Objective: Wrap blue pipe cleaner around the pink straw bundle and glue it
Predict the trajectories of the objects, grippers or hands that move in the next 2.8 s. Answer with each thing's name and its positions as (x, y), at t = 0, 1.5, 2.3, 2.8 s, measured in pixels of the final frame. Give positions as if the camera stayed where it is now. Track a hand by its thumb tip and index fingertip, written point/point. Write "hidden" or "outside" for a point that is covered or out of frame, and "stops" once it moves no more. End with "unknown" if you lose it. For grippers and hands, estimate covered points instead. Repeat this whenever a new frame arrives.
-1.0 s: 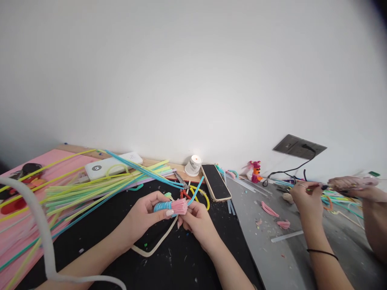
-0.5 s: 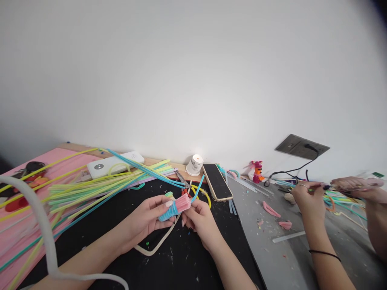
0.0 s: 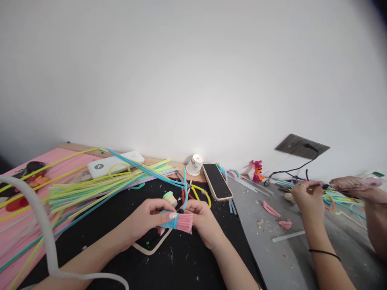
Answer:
pink bundle with blue wrapping: (178, 222) (170, 199) (168, 197) (166, 195)
blue pipe cleaner: (186, 193) (178, 225) (180, 211) (175, 204)
left hand: (179, 213)/(177, 217) (171, 199)/(165, 198) (166, 199)/(163, 193) (165, 197)/(161, 192)
right hand: (180, 213)/(183, 217) (174, 219)/(175, 216) (181, 213)/(176, 206) (182, 212)/(174, 209)

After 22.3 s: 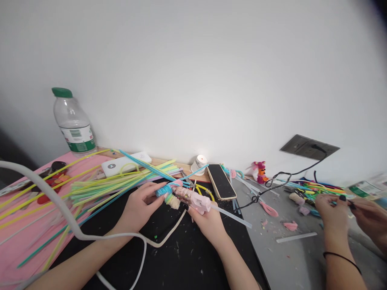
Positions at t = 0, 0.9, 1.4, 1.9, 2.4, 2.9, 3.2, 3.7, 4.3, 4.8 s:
pink bundle with blue wrapping: (169, 188) (169, 187) (169, 186) (169, 185) (169, 186) (166, 181) (163, 180) (167, 183) (172, 190) (174, 194)
blue pipe cleaner: (190, 175) (190, 170) (189, 167) (186, 165) (184, 167) (178, 160) (176, 157) (185, 161) (197, 179) (201, 186)
pink hot glue gun: hidden hidden hidden (194, 199) (194, 200) (218, 197) (234, 196) (252, 194) (247, 207) (254, 211)
left hand: (165, 194)/(168, 184) (165, 192)/(164, 184) (165, 189)/(161, 188) (164, 189)/(159, 188) (163, 187)/(161, 189) (160, 184)/(156, 184) (158, 182)/(155, 182) (161, 185)/(158, 183) (167, 195)/(162, 190) (168, 197)/(164, 195)

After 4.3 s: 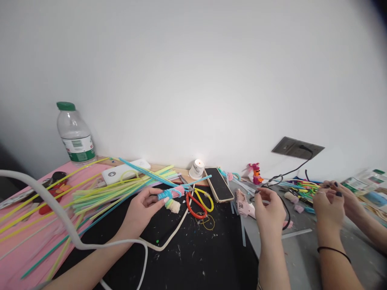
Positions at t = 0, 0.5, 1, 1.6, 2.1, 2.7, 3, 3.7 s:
pink bundle with blue wrapping: (172, 193) (174, 198) (176, 201) (171, 197) (171, 199) (171, 201) (170, 202) (174, 202)
blue pipe cleaner: (195, 182) (199, 188) (194, 207) (182, 212) (179, 215) (181, 212) (178, 213) (177, 214)
right hand: (254, 195)/(254, 191) (202, 205)/(196, 197) (193, 209)/(187, 206) (192, 215)/(184, 218) (184, 221)/(179, 228) (185, 217)/(180, 220) (184, 218)/(181, 225) (182, 218)/(180, 227)

